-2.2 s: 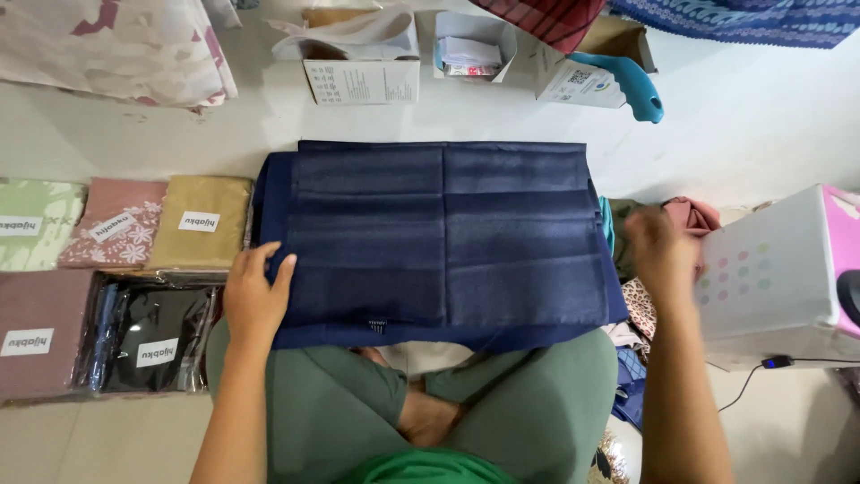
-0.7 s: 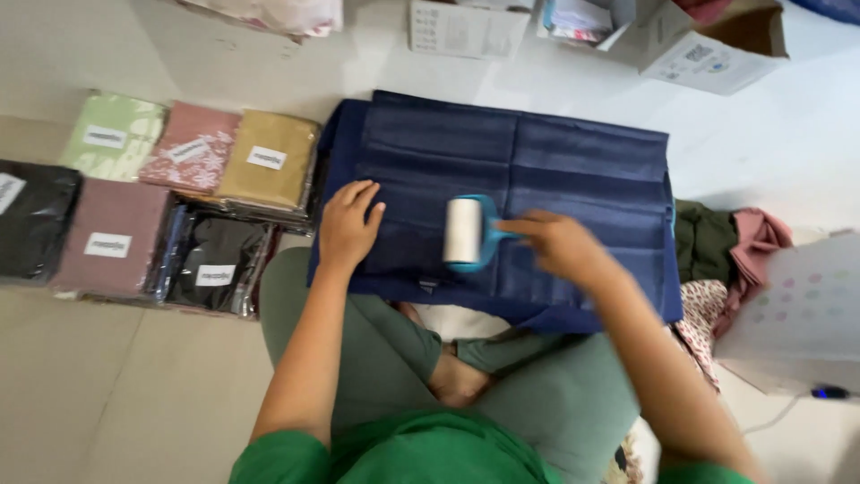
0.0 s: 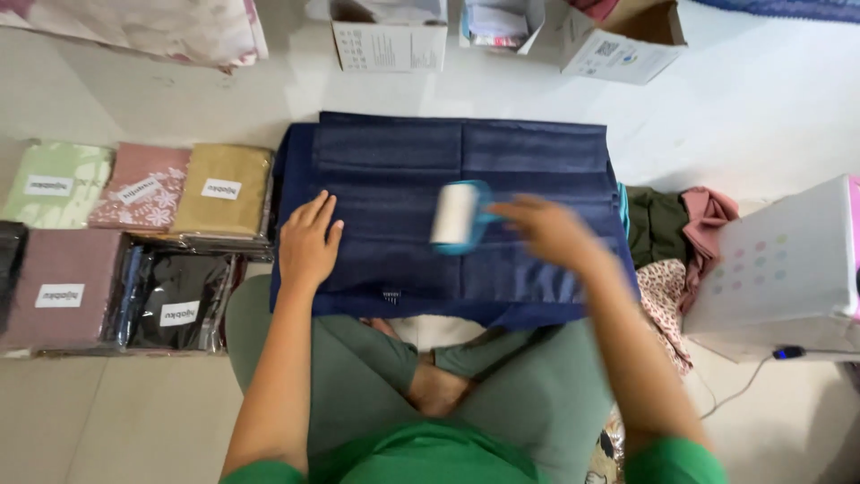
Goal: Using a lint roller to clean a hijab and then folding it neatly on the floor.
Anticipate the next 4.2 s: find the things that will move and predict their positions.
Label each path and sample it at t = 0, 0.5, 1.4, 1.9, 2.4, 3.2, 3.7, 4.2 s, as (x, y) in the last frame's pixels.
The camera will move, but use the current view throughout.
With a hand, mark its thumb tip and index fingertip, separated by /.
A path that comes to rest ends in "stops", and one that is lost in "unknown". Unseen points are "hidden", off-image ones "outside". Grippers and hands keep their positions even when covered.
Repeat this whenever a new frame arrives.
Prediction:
blue lint roller: (476, 216) (540, 208) (450, 257) (659, 279) (712, 15) (676, 38) stops
navy satin hijab: (461, 211) (461, 211) (461, 211) (461, 211) (461, 211) (456, 207) (465, 194) (463, 189)
left hand: (339, 223)/(334, 198) (339, 222)/(337, 194) (339, 220)/(337, 194) (347, 212)/(341, 187) (344, 213)/(334, 193) (357, 260)/(351, 250) (336, 286)/(338, 263) (324, 238)/(327, 236)
right hand: (526, 234)/(492, 209) (588, 216)/(556, 200) (487, 263)/(466, 255) (738, 308)/(672, 272) (730, 72)/(751, 30) (600, 304)/(589, 274) (621, 257)/(616, 250) (610, 248)/(609, 248)

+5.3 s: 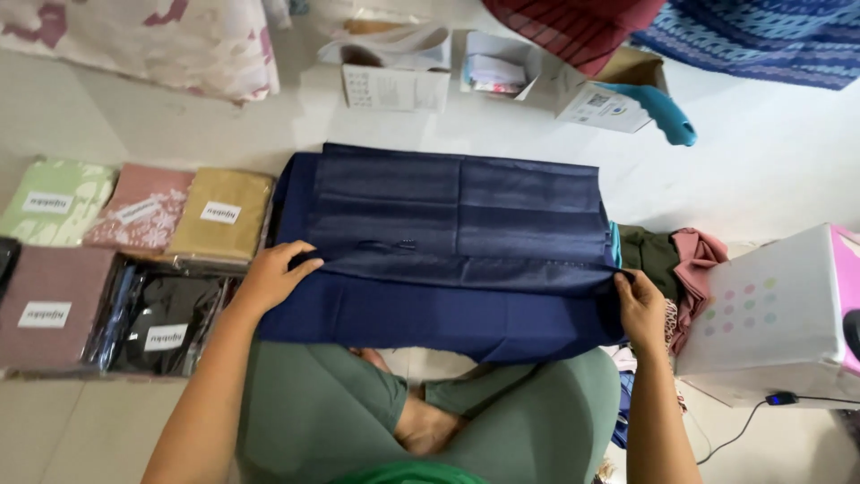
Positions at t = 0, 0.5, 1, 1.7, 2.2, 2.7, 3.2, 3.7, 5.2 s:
blue lint roller: (653, 104) (653, 104) (653, 104) (653, 104) (653, 104) (653, 104) (653, 104) (653, 104) (554, 156)
navy satin hijab: (458, 219) (465, 191) (457, 208) (460, 299) (444, 417) (467, 331) (448, 280) (443, 286) (443, 301)
left hand: (318, 261)/(312, 256) (329, 144)/(318, 157) (334, 170)/(322, 176) (317, 254)/(301, 247) (291, 381)/(275, 380) (255, 229)/(243, 219) (319, 164)/(307, 165) (336, 160)/(321, 139) (328, 232)/(317, 214)
right hand: (619, 278)/(613, 274) (617, 175)/(619, 177) (590, 195)/(591, 195) (613, 286)/(614, 281) (601, 397)/(606, 388) (707, 240)/(700, 238) (575, 181)/(583, 186) (566, 173)/(588, 161) (573, 208)/(578, 206)

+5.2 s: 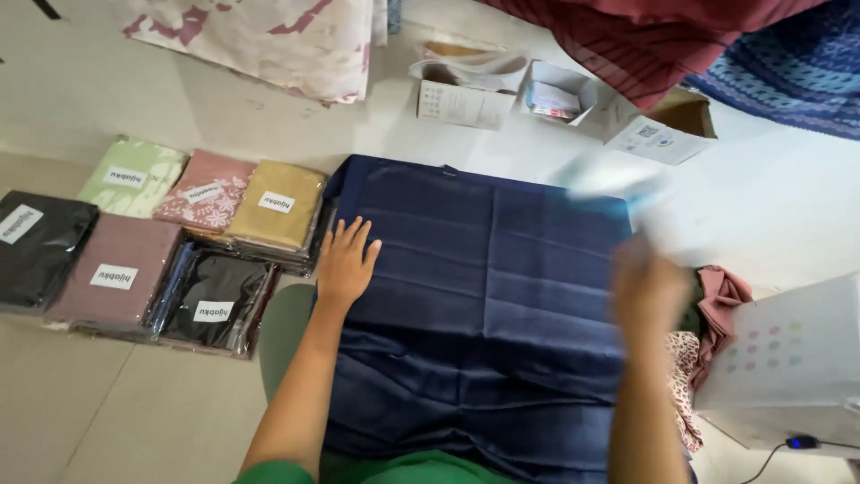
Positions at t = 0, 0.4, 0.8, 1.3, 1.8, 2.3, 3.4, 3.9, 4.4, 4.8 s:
blue lint roller: (618, 195) (416, 221) (417, 223) (491, 249) (491, 259) (540, 255) (568, 217) (596, 361) (606, 214) (623, 331)
right hand: (630, 245)/(635, 244) (429, 247)/(426, 226) (431, 253)/(422, 235) (502, 282)/(506, 256) (499, 296)/(505, 271) (546, 287)/(553, 266) (572, 243)/(582, 225) (602, 412)/(616, 379) (608, 240)/(622, 221) (627, 377)/(644, 349)

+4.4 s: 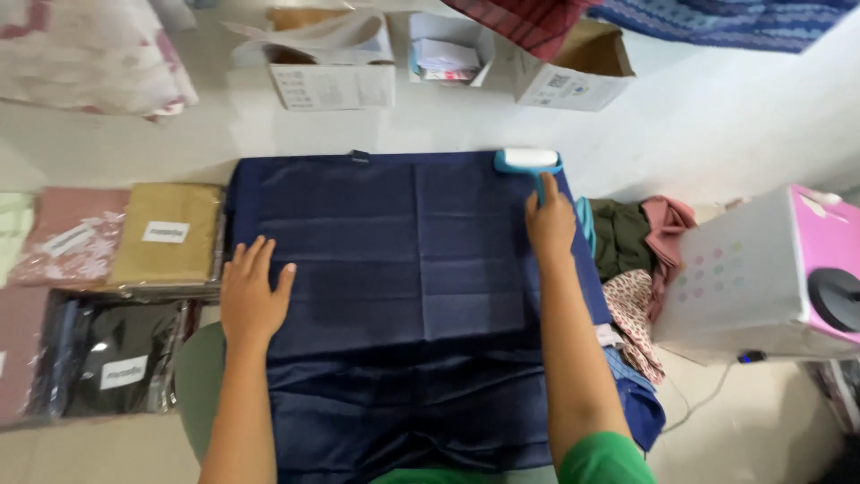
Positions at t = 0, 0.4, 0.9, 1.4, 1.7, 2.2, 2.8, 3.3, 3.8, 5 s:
blue lint roller: (531, 168) (563, 290) (537, 190) (517, 277) (408, 273) (416, 269) (618, 272) (610, 50) (620, 70) (620, 70)
left hand: (290, 268)/(269, 243) (284, 268)/(262, 243) (290, 263)/(268, 241) (287, 258)/(268, 237) (277, 255)/(266, 234) (276, 262)/(271, 240) (286, 259)/(275, 237) (276, 256)/(253, 230) (226, 330)/(244, 346) (235, 295)/(222, 281)
right hand: (534, 197)/(545, 174) (570, 340)/(582, 308) (544, 224)/(549, 203) (542, 310)/(538, 281) (444, 291)/(429, 277) (453, 279)/(433, 268) (681, 303)/(653, 272) (627, 77)/(646, 50) (628, 314)/(623, 317) (630, 270)/(625, 271)

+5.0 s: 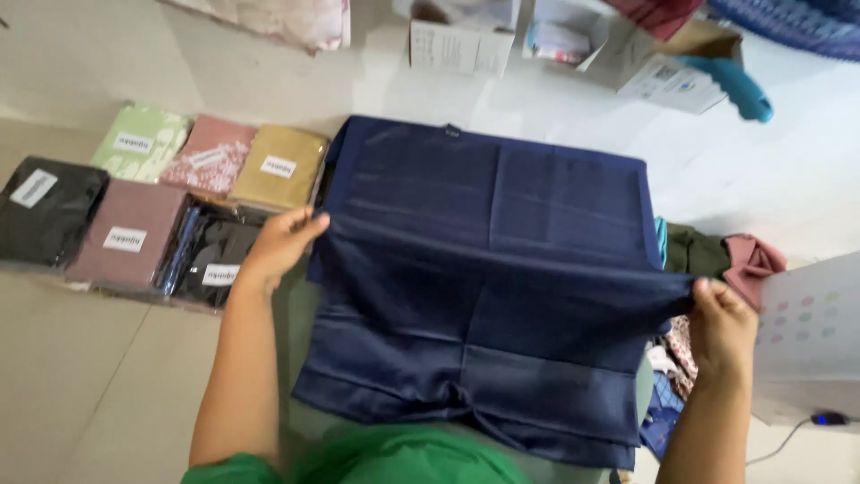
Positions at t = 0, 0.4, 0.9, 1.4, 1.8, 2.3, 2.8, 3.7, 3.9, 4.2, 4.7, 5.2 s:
blue lint roller: (728, 81) (728, 81) (728, 81) (728, 81) (747, 26) (413, 202) (415, 215) (446, 193) (484, 281) (492, 185) (501, 225) (524, 177)
navy satin hijab: (480, 289) (490, 269) (489, 258) (479, 272) stops
left hand: (322, 223)/(311, 211) (358, 102)/(352, 110) (373, 114)/(363, 104) (337, 172)/(332, 155) (340, 187)/(338, 176) (338, 185)/(339, 176) (349, 192)/(349, 188) (350, 205)/(347, 196) stops
right hand: (703, 286)/(698, 287) (688, 145)/(691, 155) (645, 159)/(657, 165) (836, 51)/(781, 69) (747, 85)/(777, 46) (433, 233)/(424, 208) (430, 253)/(424, 226) (458, 235)/(459, 203) (502, 333)/(503, 294) (499, 224)/(505, 194) (508, 273)/(514, 237) (526, 209)/(531, 185)

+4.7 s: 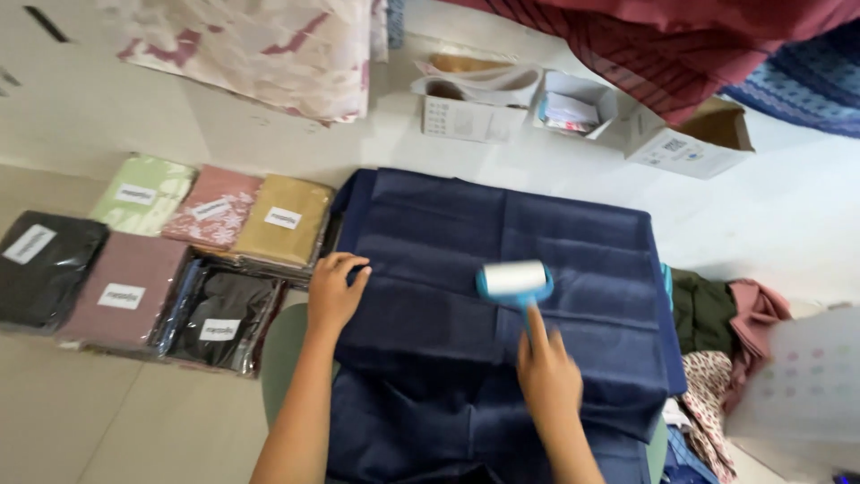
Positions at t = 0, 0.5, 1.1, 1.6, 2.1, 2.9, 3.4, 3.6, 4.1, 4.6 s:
blue lint roller: (519, 292) (538, 242) (573, 374) (573, 207) (608, 395) (626, 288) (653, 307) (645, 234) (686, 226) (715, 133)
right hand: (527, 341)/(534, 306) (543, 274)/(547, 251) (580, 429)/(588, 395) (578, 235)/(588, 215) (617, 456)/(633, 420) (634, 334)/(648, 308) (662, 352)/(680, 327) (651, 267)/(664, 247) (738, 283)/(744, 250) (772, 174)/(788, 151)

